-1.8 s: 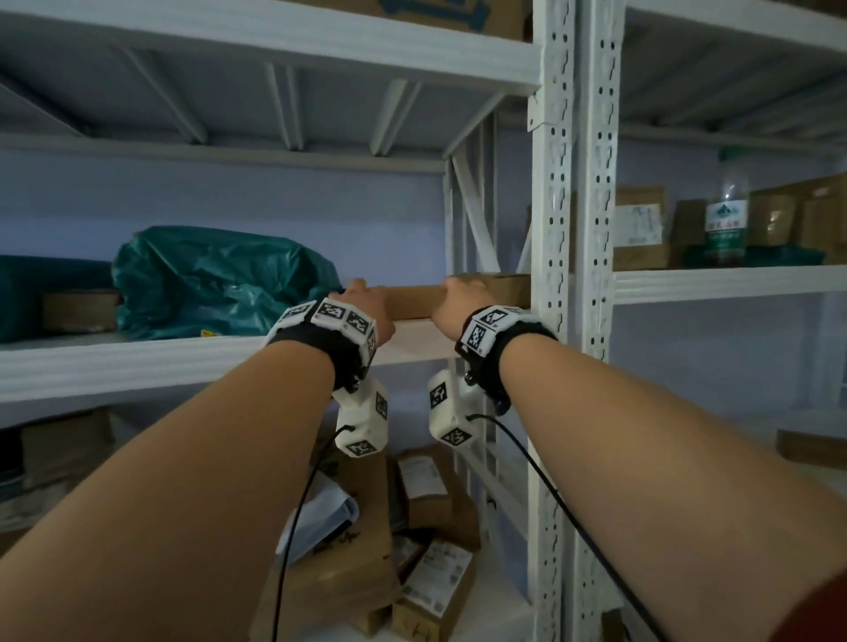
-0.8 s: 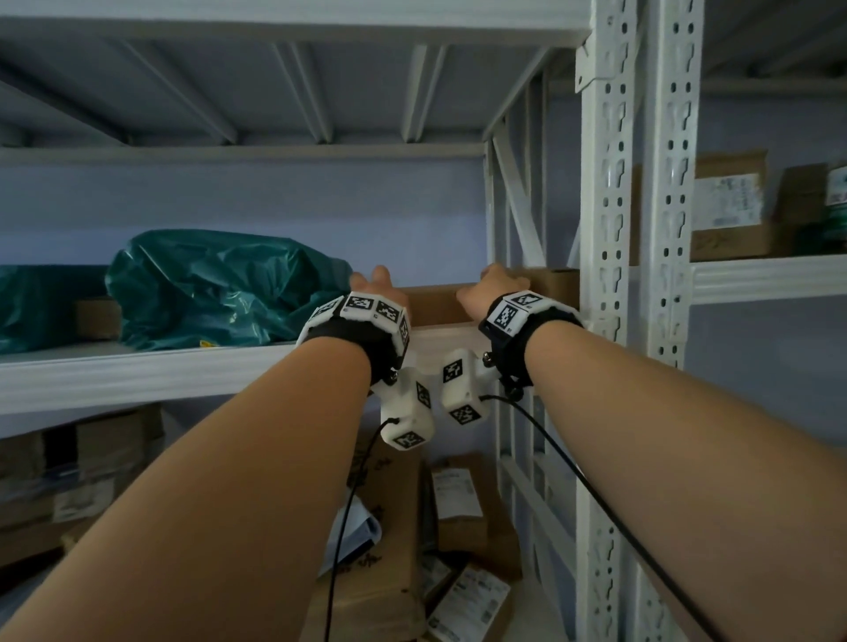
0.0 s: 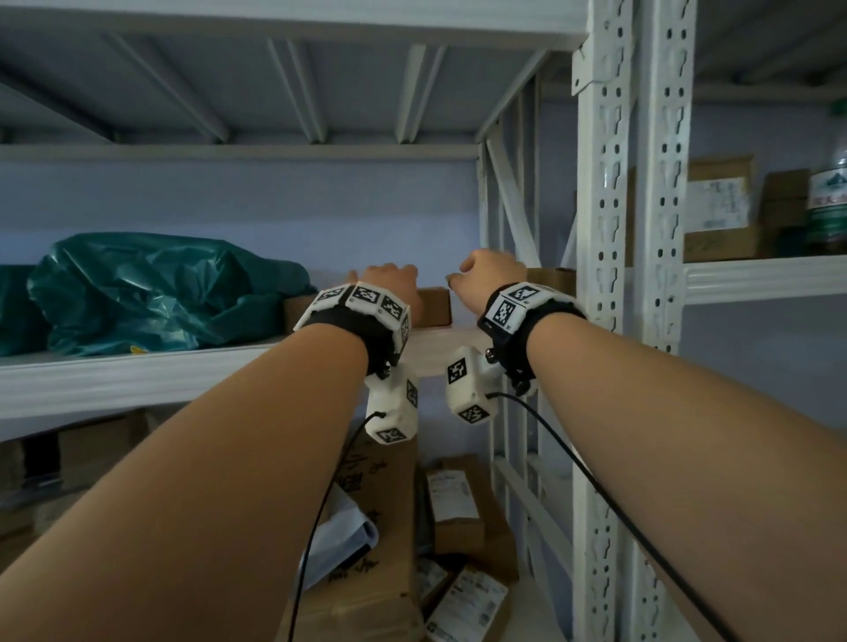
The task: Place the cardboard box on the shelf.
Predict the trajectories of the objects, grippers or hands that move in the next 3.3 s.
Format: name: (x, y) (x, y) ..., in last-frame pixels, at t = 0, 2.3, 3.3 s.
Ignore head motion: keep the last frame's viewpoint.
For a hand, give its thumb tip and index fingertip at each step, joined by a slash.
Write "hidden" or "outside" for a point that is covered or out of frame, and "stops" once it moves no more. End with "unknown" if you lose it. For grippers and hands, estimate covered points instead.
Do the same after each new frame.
flat cardboard box with 12V4A label: (426, 307) (313, 310) (313, 310)
small cardboard box with yellow-marked label: (552, 281) (505, 293) (503, 255)
left hand: (414, 297)/(408, 280) (478, 312)/(465, 305) (504, 228)/(490, 237)
right hand: (451, 275)/(463, 271) (495, 289)/(500, 281) (522, 256)/(516, 234)

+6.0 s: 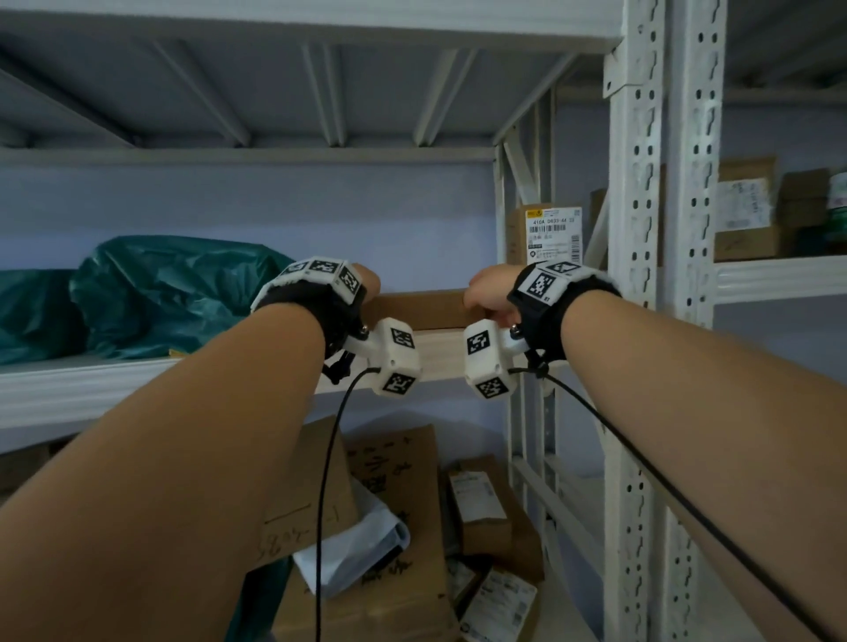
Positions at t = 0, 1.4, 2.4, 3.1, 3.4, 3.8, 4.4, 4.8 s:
flat cardboard box with 12V4A label: (417, 310) (427, 281) (437, 280) (433, 279) (434, 278) (436, 279) (441, 280) (446, 276)
left hand: (385, 332)/(360, 298) (357, 228)/(330, 225) (398, 279)/(366, 260) (366, 280)/(367, 264) (369, 283)/(367, 264) (371, 281)/(369, 263) (373, 282)/(364, 273) (339, 234)/(325, 207)
right hand: (466, 311)/(466, 303) (483, 219)/(484, 200) (454, 314)/(447, 319) (453, 315)/(446, 319) (455, 315)/(448, 320) (455, 320)/(445, 322) (453, 321)/(443, 324) (442, 324)/(435, 328)

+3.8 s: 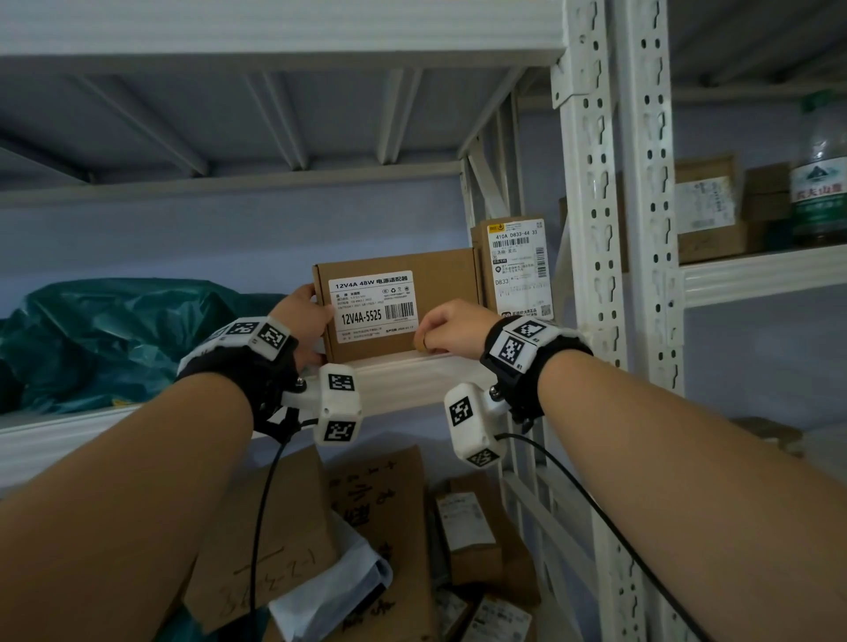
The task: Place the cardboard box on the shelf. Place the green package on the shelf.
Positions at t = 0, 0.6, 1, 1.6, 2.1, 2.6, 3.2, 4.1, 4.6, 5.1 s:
green plastic package with white label: (130, 342) (130, 342) (130, 342) (177, 330) (167, 333) (150, 296) (168, 302) (214, 298) (222, 295) (233, 293)
left hand: (331, 308)/(330, 289) (332, 310)/(324, 300) (288, 264)/(274, 236) (65, 299)/(42, 309) (54, 347)/(43, 351) (103, 349)/outside (38, 305)/(27, 307) (132, 349)/(107, 334) (168, 373)/(127, 360) (153, 382)/(113, 348)
right hand: (419, 343)/(410, 346) (416, 345)/(407, 348) (404, 349)/(400, 353) (222, 359)/(244, 335) (190, 403)/(236, 367) (205, 269)/(208, 284) (209, 269)/(262, 269) (234, 376)/(251, 378) (225, 380)/(254, 357) (220, 383)/(249, 383)

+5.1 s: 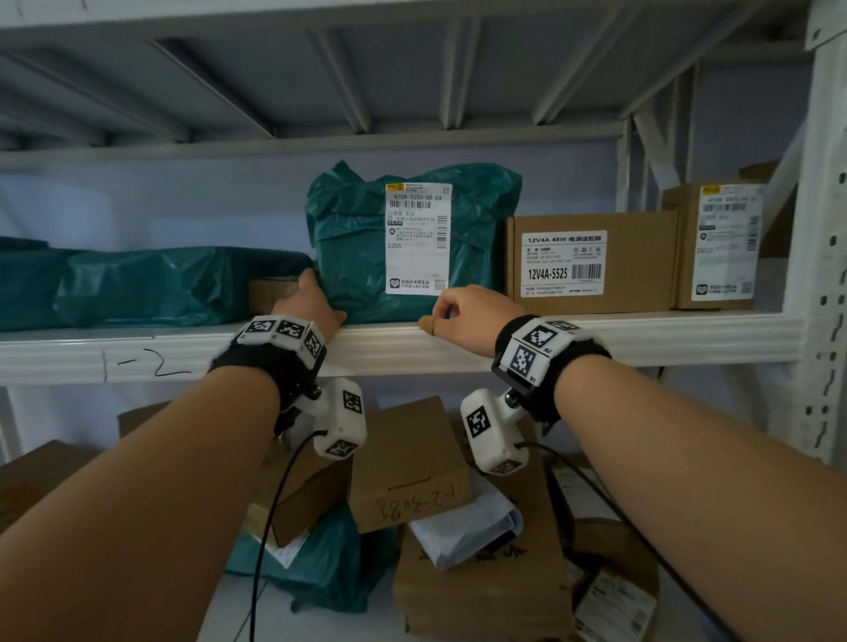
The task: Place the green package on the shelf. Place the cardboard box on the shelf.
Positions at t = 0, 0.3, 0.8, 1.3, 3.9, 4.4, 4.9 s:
tall cardboard box with shipping label: hidden hidden hidden (274, 245) (310, 240) (285, 209) (249, 175)
left hand: (345, 314)/(313, 281) (330, 318)/(302, 328) (321, 319)/(287, 312) (257, 297)/(254, 285) (210, 226)/(216, 238) (209, 219)/(219, 235) (179, 166)/(201, 191)
right hand: (414, 320)/(434, 325) (406, 339)/(424, 323) (407, 313)/(436, 345) (289, 283)/(271, 276) (310, 220)/(340, 235) (266, 184)/(333, 195) (234, 201)/(287, 183)

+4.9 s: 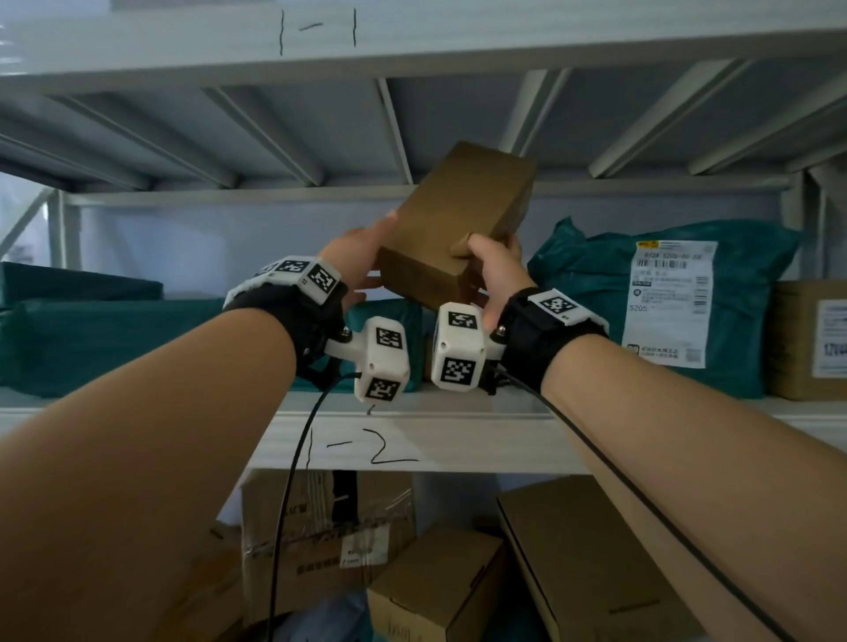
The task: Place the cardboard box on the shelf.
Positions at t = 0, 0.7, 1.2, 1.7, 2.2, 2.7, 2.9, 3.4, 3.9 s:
tall cardboard box with shipping label: (458, 222) (456, 263) (461, 285) (446, 240) (430, 277) (433, 285) (423, 283) (448, 311) (417, 252)
left hand: (397, 211)/(392, 238) (466, 237)/(453, 283) (477, 284)/(426, 284) (418, 247)/(414, 251) (394, 307)/(387, 269) (391, 245)/(334, 226) (399, 214)/(346, 139) (430, 348)/(465, 247) (449, 243)/(383, 221)
right hand: (452, 252)/(489, 232) (481, 224)/(476, 232) (465, 330)/(543, 267) (450, 300)/(488, 259) (446, 343)/(471, 286) (463, 332)/(489, 277) (434, 336)/(490, 276) (456, 333)/(482, 249) (480, 296)/(543, 261)

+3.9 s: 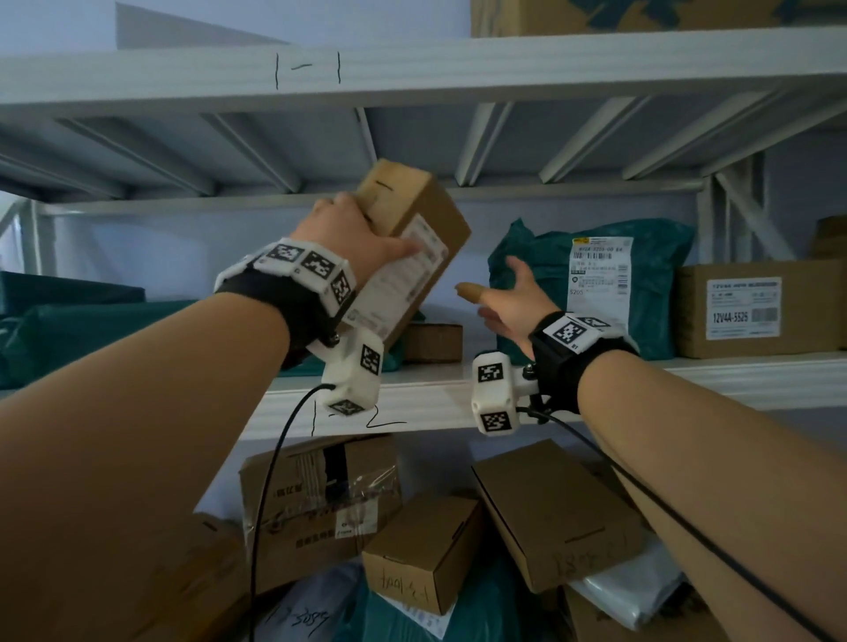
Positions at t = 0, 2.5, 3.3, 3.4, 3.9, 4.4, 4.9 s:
tall cardboard box with shipping label: (397, 252) (503, 189) (487, 195) (489, 199) (506, 213) (552, 205) (481, 251)
small taped cardboard box with white label: (431, 343) (457, 345) (452, 350) (446, 348) (443, 353) (421, 301) (387, 317)
left hand: (424, 243)/(367, 226) (462, 337)/(463, 326) (433, 380)/(471, 330) (427, 394)/(461, 320) (430, 387)/(436, 322) (401, 287)/(381, 235) (385, 304)/(345, 246)
right hand: (450, 285)/(500, 256) (545, 208)/(519, 233) (528, 216)/(498, 242) (525, 220)/(499, 245) (534, 239)/(508, 265) (531, 247)/(534, 255) (493, 292)/(521, 274)

